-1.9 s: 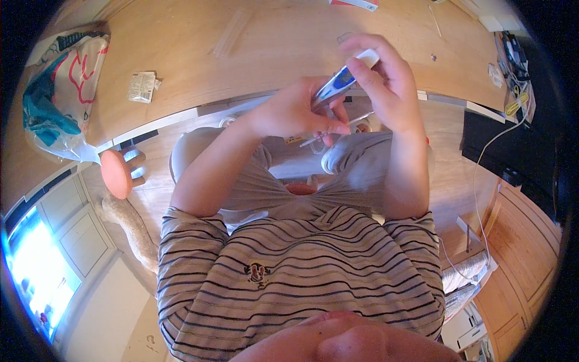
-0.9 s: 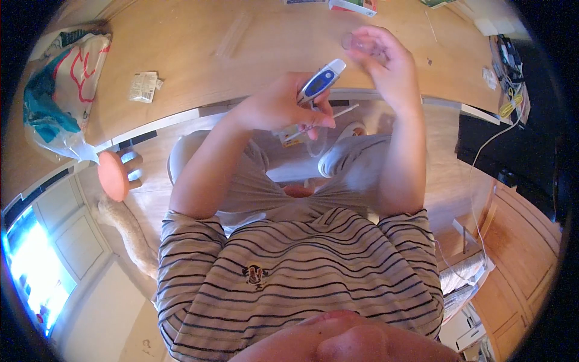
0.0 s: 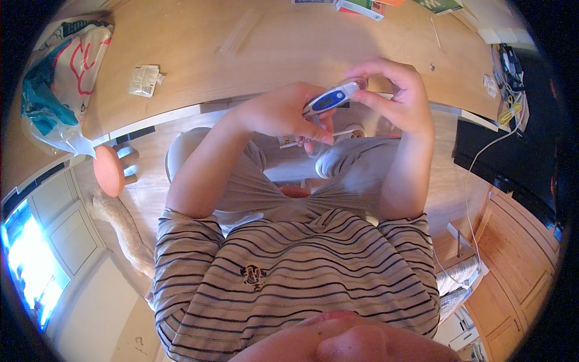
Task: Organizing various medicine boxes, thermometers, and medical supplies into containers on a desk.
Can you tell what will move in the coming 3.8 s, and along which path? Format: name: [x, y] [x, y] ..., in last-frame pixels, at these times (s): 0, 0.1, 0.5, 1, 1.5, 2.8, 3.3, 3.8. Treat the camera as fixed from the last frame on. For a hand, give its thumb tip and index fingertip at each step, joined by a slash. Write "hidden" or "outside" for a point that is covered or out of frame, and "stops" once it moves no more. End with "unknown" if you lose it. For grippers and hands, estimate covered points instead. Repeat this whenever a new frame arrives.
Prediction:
white and blue digital thermometer: [324, 101] [324, 102] [325, 98] [345, 79] [321, 97] [364, 39] stops
clear plastic thermometer case: [312, 108] [312, 108] [313, 106] [308, 96] [313, 102] [271, 61] [261, 59] [291, 68]
clear plastic case cap: [356, 84] [355, 84] [350, 83] [380, 67] [405, 61] hidden hidden hidden
glass mercury thermometer: [324, 138] [324, 137] [323, 133] [324, 121] [329, 116] [313, 37] [323, 25] [352, 55]
left hand: [331, 141]/[329, 124] [331, 141]/[329, 124] [332, 138]/[334, 120] [332, 124]/[337, 106] [335, 118]/[328, 109] [302, 59]/[292, 54] [284, 48]/[275, 43] [319, 81]/[295, 72]
right hand: [353, 95]/[351, 75] [352, 97]/[350, 76] [341, 98]/[337, 77] [360, 77]/[357, 59] [375, 67]/[373, 53] [327, 107]/[322, 88] [333, 64]/[336, 60] [375, 61]/[377, 50]

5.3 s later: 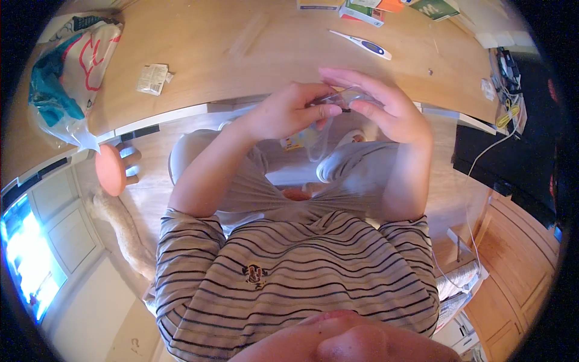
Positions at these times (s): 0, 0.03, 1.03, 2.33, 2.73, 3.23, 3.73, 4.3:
white and blue digital thermometer: [365, 44] [365, 44] [356, 21] [405, 179] [405, 157] [409, 161] hidden hidden
left hand: [337, 110]/[339, 109] [336, 109]/[338, 108] [258, 35]/[286, 24] [373, 178]/[381, 184] [379, 183]/[385, 190] [379, 182]/[385, 186] [369, 182]/[378, 186] [184, 58]/[180, 49]
right hand: [354, 101]/[336, 68] [352, 102]/[333, 69] [364, 45]/[359, 40] [399, 181]/[400, 181] [402, 161]/[403, 162] [402, 176]/[406, 174] [412, 190]/[415, 182] [453, 81]/[453, 74]

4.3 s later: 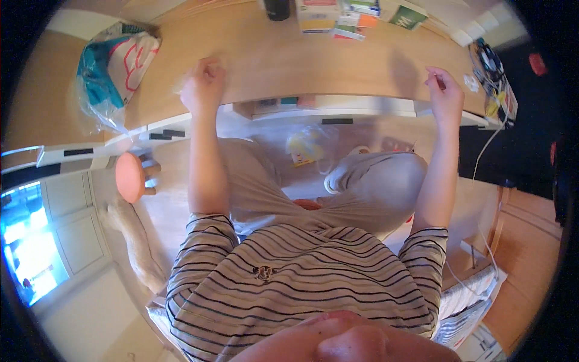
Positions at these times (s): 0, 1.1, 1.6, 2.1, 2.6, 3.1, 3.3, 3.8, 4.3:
white and blue digital thermometer: hidden hidden [436, 156] [410, 143] [414, 159] [418, 178] [410, 181] hidden hidden
left hand: [216, 69]/[214, 62] [168, 77]/[167, 73] [204, 69]/[201, 67] [298, 96]/[293, 93] [321, 122]/[323, 122] [323, 133]/[323, 132] [324, 137]/[326, 137] [310, 145]/[315, 143] [286, 113]/[296, 108]
right hand: [430, 75]/[429, 70] [326, 61]/[327, 63] [457, 160]/[457, 161] [409, 147]/[408, 147] [402, 142]/[402, 144] [416, 182]/[418, 182] [410, 185]/[412, 186] [414, 197]/[414, 197] [423, 186]/[425, 181]

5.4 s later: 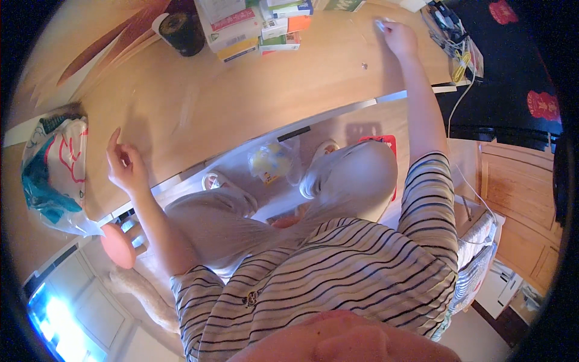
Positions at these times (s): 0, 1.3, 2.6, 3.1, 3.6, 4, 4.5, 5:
crumpled white wipe: [382, 25] [333, 49] [242, 62] [217, 57] [161, 61] [185, 86] [250, 34] [310, 50]
torn white wipe packet: [120, 163] [120, 163] [151, 138] [205, 134] stops
clear plastic wrapper: [185, 113] [185, 113] hidden hidden hidden [138, 103] [230, 104] [215, 85]
left hand: [124, 143]/[117, 130] [136, 145]/[130, 132] [166, 147]/[148, 135] [164, 152]/[166, 145] [133, 162]/[136, 156] [134, 162]/[137, 155] [148, 147]/[149, 140] [235, 107]/[220, 103]
right hand: [384, 28]/[382, 24] [332, 68]/[329, 63] [227, 79]/[222, 77] [191, 80]/[189, 77] [140, 80]/[143, 75] [160, 105]/[159, 102] [231, 59]/[225, 53] [306, 66]/[306, 57]

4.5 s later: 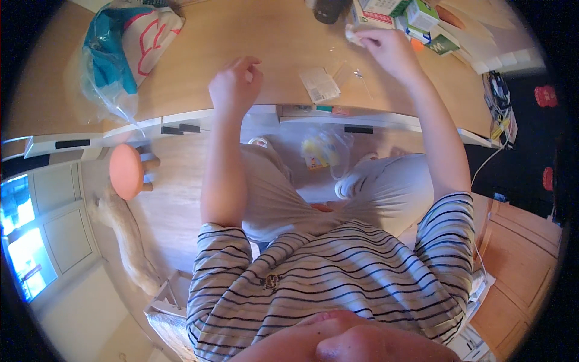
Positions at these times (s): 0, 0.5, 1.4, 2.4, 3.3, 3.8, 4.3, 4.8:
crumpled white wipe: [353, 35] [400, 73] [395, 67] [391, 75] outside [314, 41] [225, 33] [205, 103]
clear plastic wrapper: [343, 74] [344, 55] [346, 14] [344, 55] stops
left hand: [253, 69]/[257, 65] [341, 80]/[329, 71] [344, 17]/[339, 16] [213, 33]/[221, 38] [306, 63]/[292, 74] [339, 87]/[326, 92] [299, 68]/[283, 80] [303, 90]/[278, 102]
right hand: [363, 42]/[358, 36] [402, 77]/[403, 71] [397, 72]/[397, 66] [396, 81]/[395, 76] [286, 1]/outside [325, 43]/[320, 42] [230, 28]/[228, 26] [228, 100]/[224, 104]

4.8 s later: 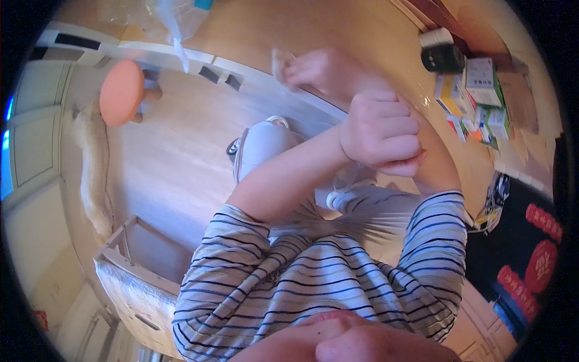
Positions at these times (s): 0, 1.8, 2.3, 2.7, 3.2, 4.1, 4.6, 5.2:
crumpled white wipe: [282, 67] [453, 154] [452, 153] [456, 158] stops
torn white wipe packet: hidden [409, 129] [421, 98] [425, 105] [421, 98] [394, 60] [385, 82] [407, 161]
clear plastic wrapper: [437, 116] [437, 116] [437, 116] [419, 108] [425, 104] [409, 72] [399, 88] [412, 153]
cotton swab: [429, 138] [429, 138] [429, 138] [430, 134] [422, 130] [380, 121] [399, 123] hidden
torn white packet strip: hidden hidden [394, 124] [394, 124] [394, 124] [376, 122] [395, 123] [399, 154]
left hand: [424, 150]/[402, 145] [386, 127]/[399, 125] [406, 103]/[423, 91] [406, 105]/[422, 97] [405, 91]/[412, 86] [378, 55]/[379, 54] [367, 77]/[370, 77] [395, 163]/[402, 149]
right hand: [308, 79]/[300, 80] [450, 159]/[454, 152] [448, 155]/[452, 150] [427, 140]/[434, 139] [424, 140]/[429, 138] [388, 128]/[389, 123] [407, 129]/[409, 126] [413, 169]/[415, 167]

